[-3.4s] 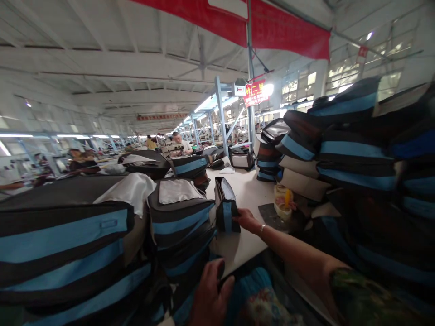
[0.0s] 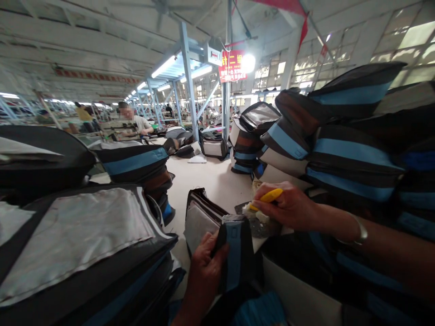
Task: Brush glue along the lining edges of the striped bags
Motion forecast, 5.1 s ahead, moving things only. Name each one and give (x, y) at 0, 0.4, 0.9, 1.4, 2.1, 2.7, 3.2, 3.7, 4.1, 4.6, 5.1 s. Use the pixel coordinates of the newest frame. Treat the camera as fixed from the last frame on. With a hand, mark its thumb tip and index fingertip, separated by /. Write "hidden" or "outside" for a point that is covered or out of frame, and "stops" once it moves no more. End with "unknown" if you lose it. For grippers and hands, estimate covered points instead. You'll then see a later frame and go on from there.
black bag with blue stripe: (219, 237) (221, 229) (227, 226) (227, 229) (223, 227) (237, 245) (235, 249) (244, 229) (233, 228) (224, 226) (223, 229)
yellow-handled glue brush: (266, 198) (281, 183) (264, 196) (280, 170) (244, 225) (261, 178) (262, 206) (337, 156) (321, 187) (309, 198) (277, 196)
left hand: (227, 244)/(226, 229) (227, 241)/(230, 224) (241, 248)/(248, 236) (218, 235)/(219, 226) (220, 250)/(211, 236) (221, 222)/(216, 210) (214, 223)/(209, 211) (213, 196)/(209, 189) (204, 198)/(203, 193) (270, 242)/(252, 232) (248, 240)/(252, 234)
right hand: (251, 207)/(254, 208) (267, 187)/(269, 193) (253, 202)/(264, 208) (273, 168)/(277, 180) (248, 210)/(250, 226) (244, 185)/(245, 190) (247, 208)/(248, 209) (340, 151)/(336, 156) (327, 181)/(326, 187) (312, 189)/(317, 199) (265, 195)/(268, 201)

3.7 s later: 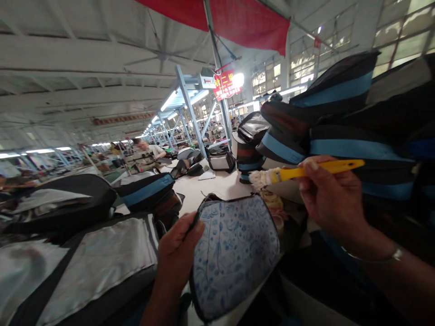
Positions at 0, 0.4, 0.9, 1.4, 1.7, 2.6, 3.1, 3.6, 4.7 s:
black bag with blue stripe: (235, 252) (240, 247) (228, 246) (224, 251) (223, 253) (225, 258) (223, 260) (227, 261) (236, 276)
yellow-handled glue brush: (302, 171) (309, 199) (298, 211) (257, 215) (257, 218) (253, 224) (251, 233) (267, 238) (236, 221)
left hand: (201, 222)/(201, 214) (208, 218)/(207, 213) (277, 262)/(257, 251) (250, 261)/(254, 254) (247, 264)/(253, 260) (238, 258)/(243, 250) (230, 258)/(233, 244) (215, 252)/(219, 241) (226, 264)/(226, 248)
right hand: (306, 165)/(306, 169) (314, 192)/(317, 197) (299, 202)/(309, 212) (246, 216)/(252, 221) (245, 218)/(252, 223) (244, 230)/(248, 232) (249, 235)/(249, 237) (266, 218)/(270, 231) (228, 216)/(234, 222)

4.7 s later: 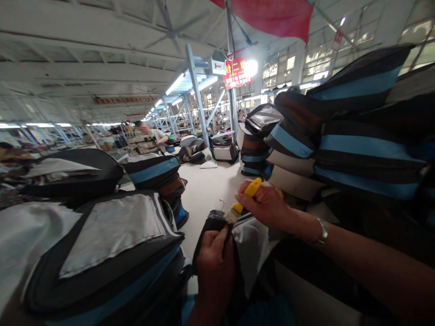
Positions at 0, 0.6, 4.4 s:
black bag with blue stripe: (238, 249) (237, 247) (246, 180)
yellow-handled glue brush: (244, 199) (243, 201) (338, 210)
right hand: (237, 194)/(242, 201) (236, 194)/(240, 201) (335, 206)/(330, 207)

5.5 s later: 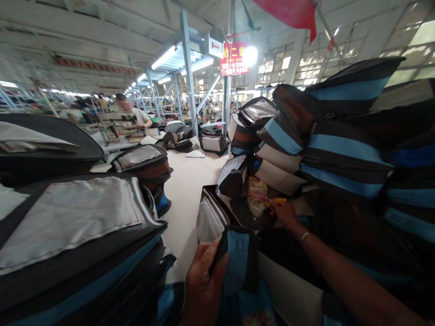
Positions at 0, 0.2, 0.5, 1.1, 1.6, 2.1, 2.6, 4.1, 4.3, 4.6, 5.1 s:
yellow-handled glue brush: (274, 203) (272, 201) (267, 192) (273, 194) (274, 207) (266, 195) (301, 192) (262, 221) (290, 189) (308, 176) (263, 214)
black bag with blue stripe: (226, 240) (227, 237) (231, 234) (232, 231) (231, 232) (235, 236) (232, 239) (230, 265) (235, 257) (262, 247) (219, 232)
left hand: (224, 258)/(225, 241) (230, 243)/(231, 233) (238, 239)/(241, 228) (238, 237)/(240, 225) (238, 241)/(241, 229) (248, 252)/(255, 241) (226, 241)/(232, 231) (218, 222)/(220, 223) (217, 223)/(219, 231) (214, 201)/(217, 202) (202, 209)/(209, 206)

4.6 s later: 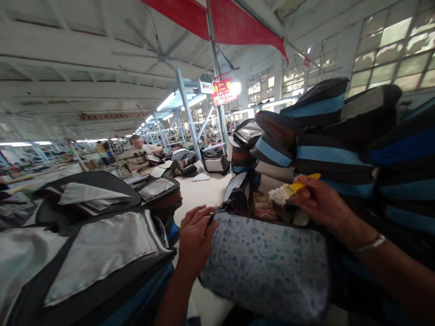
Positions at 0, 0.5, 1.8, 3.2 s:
yellow-handled glue brush: (294, 187) (265, 229) (238, 232) (271, 214)
black bag with blue stripe: (262, 261) (228, 253) (224, 266) (225, 266)
left hand: (215, 222)/(218, 222) (208, 231)/(216, 228) (231, 262)/(232, 267) (220, 291)/(221, 282)
right hand: (299, 180)/(299, 184) (269, 221)/(273, 234) (235, 230)/(240, 234) (266, 219)/(268, 219)

